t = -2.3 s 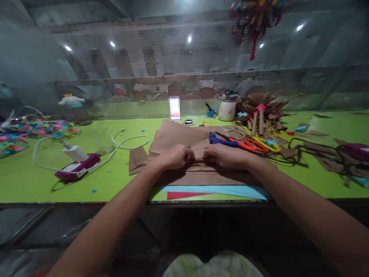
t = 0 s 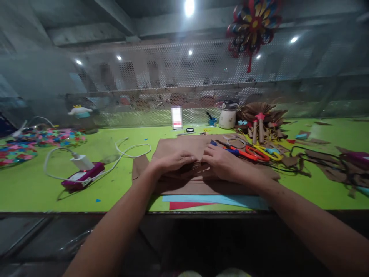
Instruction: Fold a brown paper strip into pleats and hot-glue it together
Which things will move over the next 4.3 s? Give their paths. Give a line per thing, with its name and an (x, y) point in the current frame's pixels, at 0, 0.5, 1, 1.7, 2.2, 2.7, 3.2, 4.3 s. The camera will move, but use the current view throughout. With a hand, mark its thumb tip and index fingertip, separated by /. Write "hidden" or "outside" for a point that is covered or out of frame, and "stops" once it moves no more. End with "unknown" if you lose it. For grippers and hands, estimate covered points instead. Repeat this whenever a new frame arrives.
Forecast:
pleated brown paper strip: (198, 163) (200, 161) (201, 155) (202, 153) (205, 150) (207, 150) (206, 151) (208, 147)
left hand: (196, 159)/(198, 167) (202, 161)/(199, 170) (202, 159)/(201, 163) (205, 156)/(205, 159) (205, 160)/(201, 164) (206, 159)/(203, 162) (204, 158)/(198, 165) (207, 157)/(204, 161)
right hand: (208, 165)/(204, 165) (209, 158)/(201, 155) (205, 152)/(203, 156) (206, 150)/(205, 151) (208, 148)/(208, 150) (210, 143)/(208, 143) (211, 140)/(210, 144) (203, 149)/(206, 153)

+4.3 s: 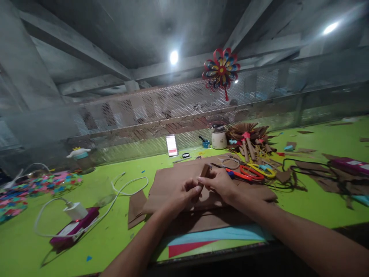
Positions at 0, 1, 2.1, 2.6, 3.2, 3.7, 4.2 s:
pleated brown paper strip: (202, 176) (205, 197) (176, 171) (179, 173) (176, 173) (159, 164) (162, 165)
scissors with red and yellow handles: (248, 170) (248, 170) (248, 170) (249, 158) (239, 162) (196, 187) (200, 192)
left hand: (202, 187)/(201, 191) (206, 194)/(206, 191) (177, 172)/(178, 170) (181, 175)/(181, 171) (179, 173)/(179, 172) (160, 166)/(158, 161) (162, 166)/(161, 159)
right hand: (198, 179)/(201, 183) (200, 173)/(203, 178) (258, 169)/(260, 171) (258, 165)/(253, 161) (261, 167)/(242, 155) (200, 191)/(200, 185) (201, 197)/(200, 182)

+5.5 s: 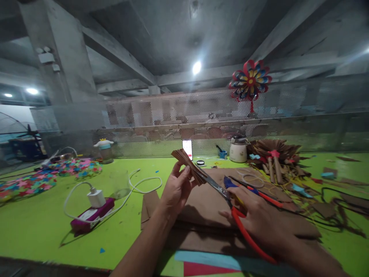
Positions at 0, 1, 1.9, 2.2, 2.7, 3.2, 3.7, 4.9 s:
pleated brown paper strip: (189, 165) (189, 166) (192, 168) (196, 171) (198, 172) (202, 175) (204, 175) (208, 177)
left hand: (190, 169)/(187, 158) (190, 168)/(188, 161) (192, 170)/(191, 163) (195, 171)/(191, 161) (197, 174)/(192, 161) (202, 176)/(196, 160) (203, 176)/(197, 160) (209, 179)/(202, 161)

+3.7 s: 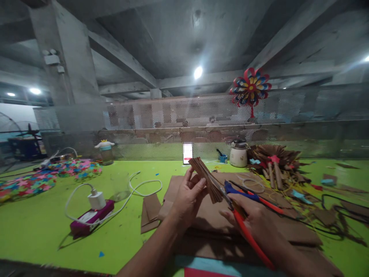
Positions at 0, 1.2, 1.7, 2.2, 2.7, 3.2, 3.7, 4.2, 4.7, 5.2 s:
pleated brown paper strip: (206, 179) (210, 181) (211, 182) (209, 183) (197, 178) (210, 188) (222, 198) (219, 200) (221, 194) (220, 189)
scissors with red and yellow handles: (236, 213) (236, 211) (237, 211) (237, 207) (233, 213) (239, 222) stops
left hand: (206, 180)/(199, 163) (211, 183)/(205, 165) (212, 184)/(204, 165) (209, 184)/(202, 165) (197, 180)/(202, 175) (210, 192)/(214, 188) (223, 197)/(230, 197) (225, 196)/(224, 203) (223, 198)/(221, 203) (221, 197)/(222, 200)
right hand: (226, 212)/(226, 202) (226, 210)/(222, 201) (226, 210)/(223, 201) (227, 209)/(226, 198) (231, 216)/(230, 208) (234, 211)/(229, 212) (224, 181)/(227, 187) (220, 191)/(224, 193) (228, 185)/(226, 195) (228, 195)/(221, 175)

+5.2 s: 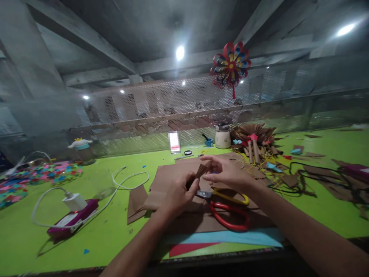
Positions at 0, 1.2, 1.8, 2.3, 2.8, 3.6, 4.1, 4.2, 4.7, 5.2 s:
pleated brown paper strip: (198, 174) (198, 171) (197, 175) (185, 181) (181, 179) (184, 172) (186, 172) (185, 172) (187, 173) (189, 174)
scissors with red and yellow handles: (217, 200) (217, 200) (217, 200) hidden hidden (232, 190) (232, 191) (232, 190) (234, 191) (239, 186)
left hand: (199, 181)/(201, 184) (200, 176)/(203, 170) (202, 175)/(203, 185) (189, 171)/(195, 168) (181, 169)/(186, 165) (189, 174)/(195, 172) (191, 175)/(197, 180) (191, 175)/(197, 180) (191, 176)/(197, 184) (189, 175)/(197, 170)
right hand: (204, 178)/(199, 160) (202, 166)/(202, 166) (206, 172)/(201, 167) unknown

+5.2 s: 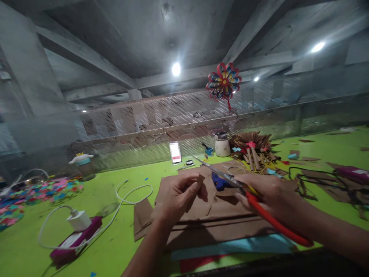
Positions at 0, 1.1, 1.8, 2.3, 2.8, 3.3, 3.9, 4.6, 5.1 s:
pleated brown paper strip: (198, 183) (206, 181) (207, 183) (203, 180) (198, 182) (199, 181) (200, 181) (189, 186) (190, 186)
scissors with red and yellow handles: (246, 192) (225, 179) (224, 180) (227, 182) (238, 196) (240, 197) (243, 196) (222, 203) (221, 207)
left hand: (198, 184)/(205, 180) (203, 190)/(211, 179) (208, 189)/(212, 178) (206, 184)/(208, 180) (204, 183)/(206, 179) (204, 184)/(207, 184) (205, 184)/(209, 184) (187, 173)/(192, 168) (188, 171)/(191, 172)
right hand: (242, 196)/(234, 190) (213, 178)/(211, 173) (213, 184)/(213, 172) (218, 186)/(214, 174) (230, 207)/(225, 185) (232, 208)/(227, 186) (235, 205)/(232, 192) (224, 204)/(222, 202) (203, 185)/(205, 191)

